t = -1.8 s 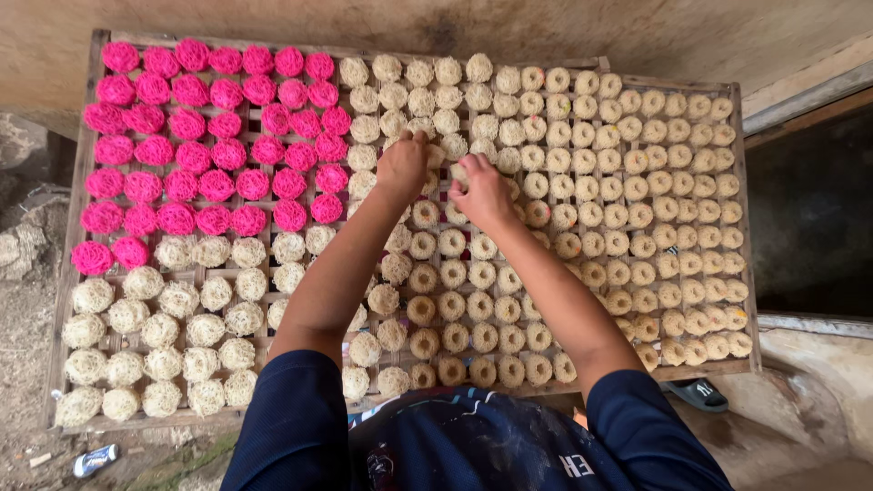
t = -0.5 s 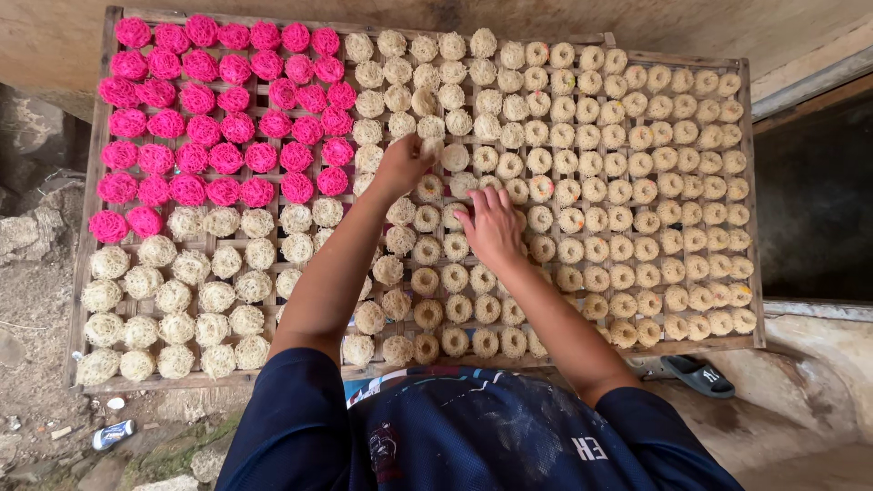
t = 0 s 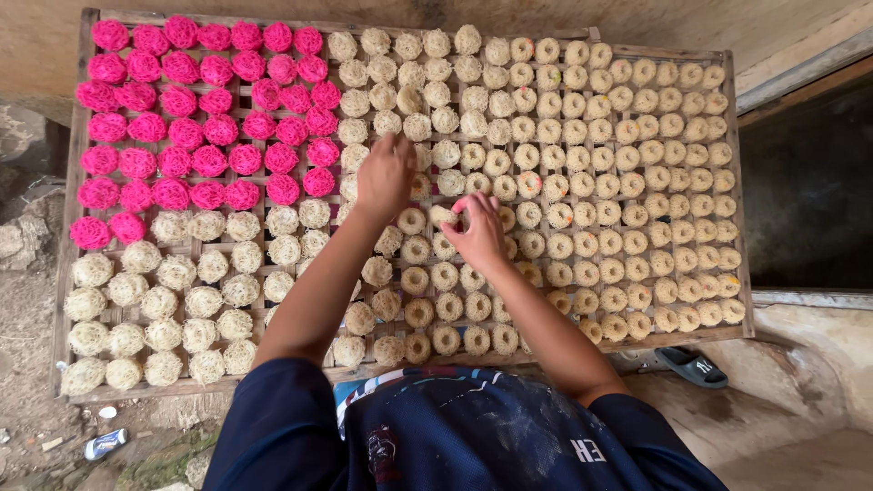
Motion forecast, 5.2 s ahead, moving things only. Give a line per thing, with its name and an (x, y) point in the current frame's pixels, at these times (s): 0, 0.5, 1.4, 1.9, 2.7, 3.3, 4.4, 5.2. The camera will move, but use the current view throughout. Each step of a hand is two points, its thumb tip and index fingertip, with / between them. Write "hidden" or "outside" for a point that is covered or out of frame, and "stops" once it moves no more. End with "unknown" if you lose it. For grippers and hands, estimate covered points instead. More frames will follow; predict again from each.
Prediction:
cream noodle cracker: (419, 157) (412, 189) stops
cream noodle cracker: (419, 185) (430, 180) (409, 217) stops
cream noodle cracker: (472, 155) (472, 155) (488, 160) (470, 187) stops
cream noodle cracker: (477, 184) (477, 184) (477, 184) (475, 180) (479, 189) (508, 180) hidden hidden
left hand: (410, 168)/(406, 154) (434, 180)/(427, 179) (415, 215)/(405, 210) (429, 218)/(407, 217) (413, 217)/(412, 191) (496, 234)/(492, 189) (455, 126)/(434, 85) (429, 274)/(418, 253)
right hand: (443, 227)/(458, 211) (474, 155)/(489, 155) (488, 164)/(502, 155) (476, 184)/(489, 176) (485, 199)/(485, 185) (501, 196)/(511, 180) (480, 165)/(495, 124) (464, 235)/(480, 212)

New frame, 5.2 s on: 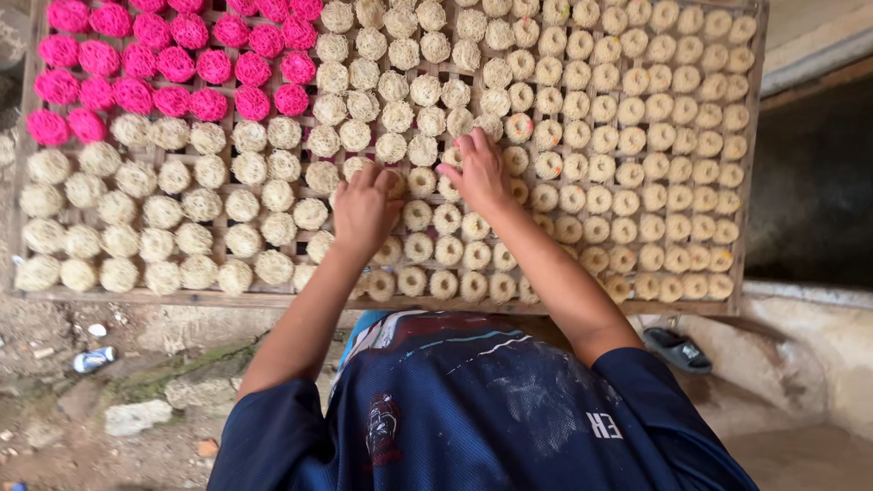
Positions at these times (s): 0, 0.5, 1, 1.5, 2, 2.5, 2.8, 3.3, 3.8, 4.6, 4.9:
cream noodle cracker: hidden hidden hidden hidden hidden hidden hidden (466, 161) (469, 185) stops
left hand: (399, 207)/(389, 184) (385, 183)/(387, 182) (382, 187)/(381, 171) (373, 187)/(377, 172) (373, 219)/(373, 202) (359, 216)/(364, 198) (365, 209)/(373, 186) (419, 228)/(419, 176) (421, 218)/(435, 209) (427, 225)/(433, 202) (435, 215)/(436, 198)
right hand: (440, 171)/(460, 148) (440, 180)/(447, 174) (417, 190)/(435, 180) (419, 208)/(428, 197) (406, 207)/(404, 187) (439, 186)/(454, 176) (427, 195)/(441, 188) (461, 169)/(482, 156) (476, 190)/(491, 185) (457, 229)/(466, 206) (477, 223)/(477, 199)

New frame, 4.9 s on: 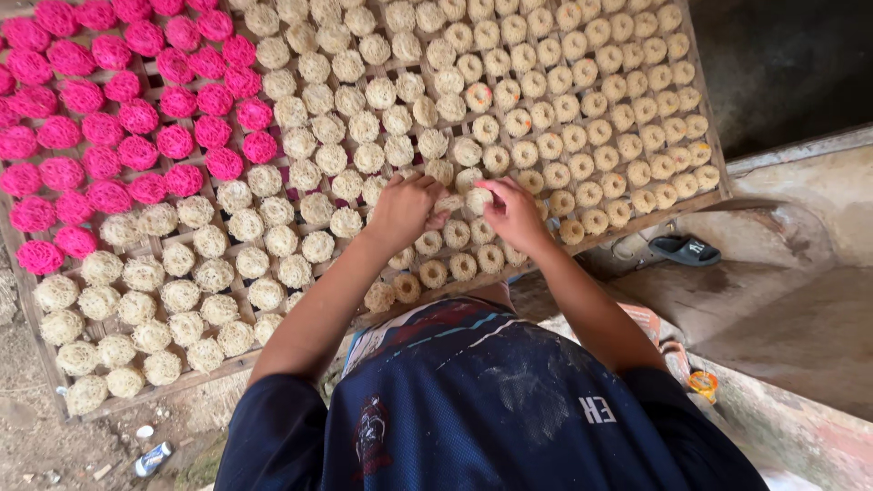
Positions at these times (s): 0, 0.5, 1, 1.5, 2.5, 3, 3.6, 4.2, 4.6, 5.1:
cream noodle cracker: hidden hidden hidden hidden (432, 270) (432, 270) (432, 270) (436, 269) (441, 265) (461, 255)
cream noodle cracker: hidden hidden hidden hidden (404, 284) (404, 284) (404, 284) (404, 284) (414, 272) (424, 259)
left hand: (442, 212)/(438, 196) (434, 208)/(440, 207) (449, 244)/(453, 220) (434, 234)/(445, 215) (393, 259)/(395, 238) (396, 261)/(399, 249) (405, 259)/(399, 242) (412, 259)/(405, 249) (414, 295)/(411, 278) (426, 278)/(407, 266)
right hand: (484, 206)/(477, 184) (491, 208)/(491, 197) (481, 245)/(491, 228) (451, 192)/(464, 149) (456, 185)/(463, 161) (464, 183)/(465, 173) (437, 246)/(444, 226) (443, 287)/(449, 275) (446, 275)/(448, 259) (464, 279)/(482, 250)

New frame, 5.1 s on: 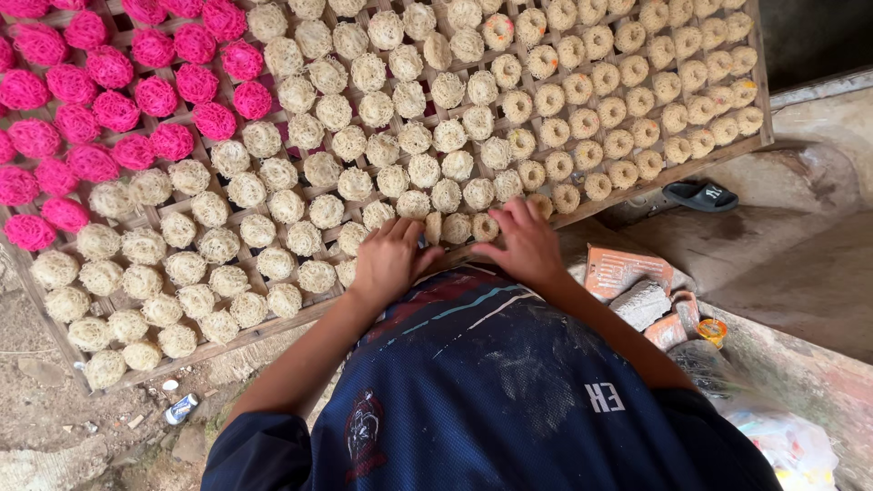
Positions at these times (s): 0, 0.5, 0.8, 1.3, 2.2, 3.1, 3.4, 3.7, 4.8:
cream noodle cracker: (432, 228) (422, 247) (422, 245) (451, 237) hidden hidden hidden hidden hidden
left hand: (435, 247)/(415, 233) (423, 249)/(415, 240) (424, 234)/(418, 214) (490, 197)/(484, 139) (514, 225)/(515, 164) outside outside outside outside
right hand: (476, 246)/(496, 214) (504, 227)/(508, 210) (504, 227)/(520, 209) (504, 230)/(513, 213) (505, 198)/(513, 195) outside outside outside outside

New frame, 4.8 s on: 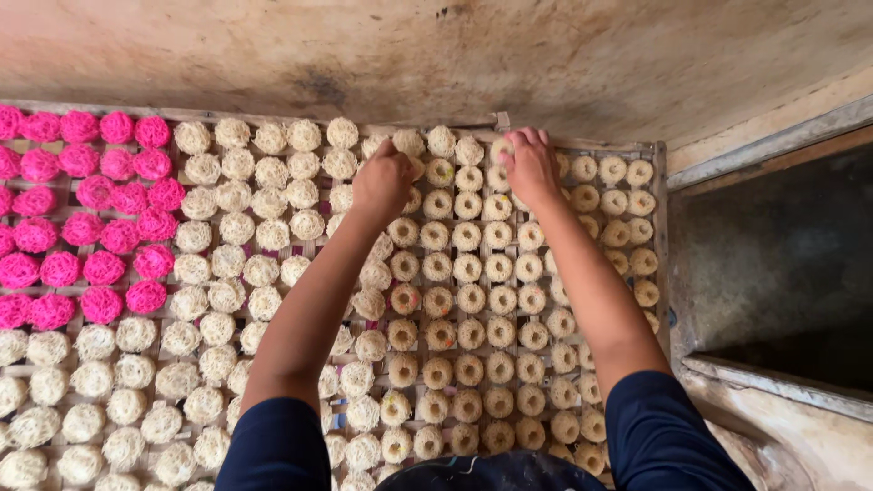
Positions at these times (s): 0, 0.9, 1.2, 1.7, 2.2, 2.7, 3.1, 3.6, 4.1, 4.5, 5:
cream noodle cracker: (502, 150) (510, 133) stops
cream noodle cracker: (499, 179) (499, 165) (504, 167) (511, 161) (518, 156) stops
cream noodle cracker: (469, 179) (469, 179) (469, 179) (475, 171) (490, 166) stops
cream noodle cracker: (439, 172) (445, 164) (448, 163) (445, 164) (449, 156) stops
left hand: (406, 171)/(405, 174) (443, 174)/(444, 165) (444, 168)/(439, 164) (438, 154)/(434, 153) (437, 164)/(437, 160) (436, 183)/(426, 184) (433, 185)/(415, 178) (450, 193)/(449, 173) (502, 222)/(497, 177) (425, 220)/(419, 200) (426, 217)/(416, 199)
right hand: (502, 152)/(510, 135) (493, 180)/(504, 156) (512, 176)/(508, 154) (472, 177)/(490, 162) (479, 201)/(497, 193) (479, 201)/(488, 193) (448, 199)/(466, 179) (523, 192)/(529, 179) (516, 200)/(521, 174) (492, 225)/(505, 217) (479, 233)/(482, 225)

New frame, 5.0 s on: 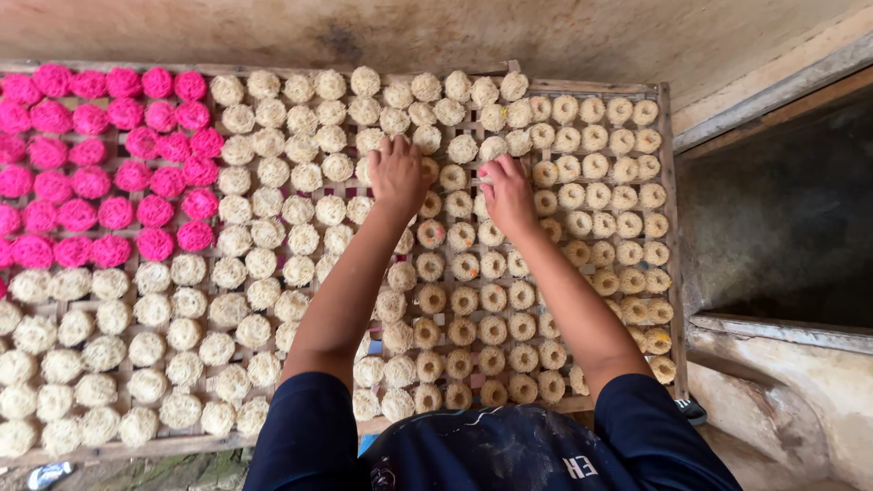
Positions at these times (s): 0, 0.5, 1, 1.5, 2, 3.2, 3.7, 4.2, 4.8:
cream noodle cracker: hidden hidden hidden hidden hidden (431, 347) (431, 347) (446, 345) (453, 313)
left hand: (426, 172)/(415, 155) (419, 177)/(417, 168) (421, 203)/(413, 187) (429, 217)/(423, 191) (422, 245)/(423, 238) (411, 274)/(416, 248) (415, 308)/(422, 286) (417, 305)/(418, 289) (418, 333)/(412, 313)
right hand: (479, 186)/(481, 178) (445, 178)/(461, 166) (459, 199)/(466, 191) (461, 219)/(462, 212) (462, 237)/(472, 229) (450, 280)/(460, 274) (451, 303)/(458, 290) (453, 336)/(462, 319) (445, 358)/(461, 341)

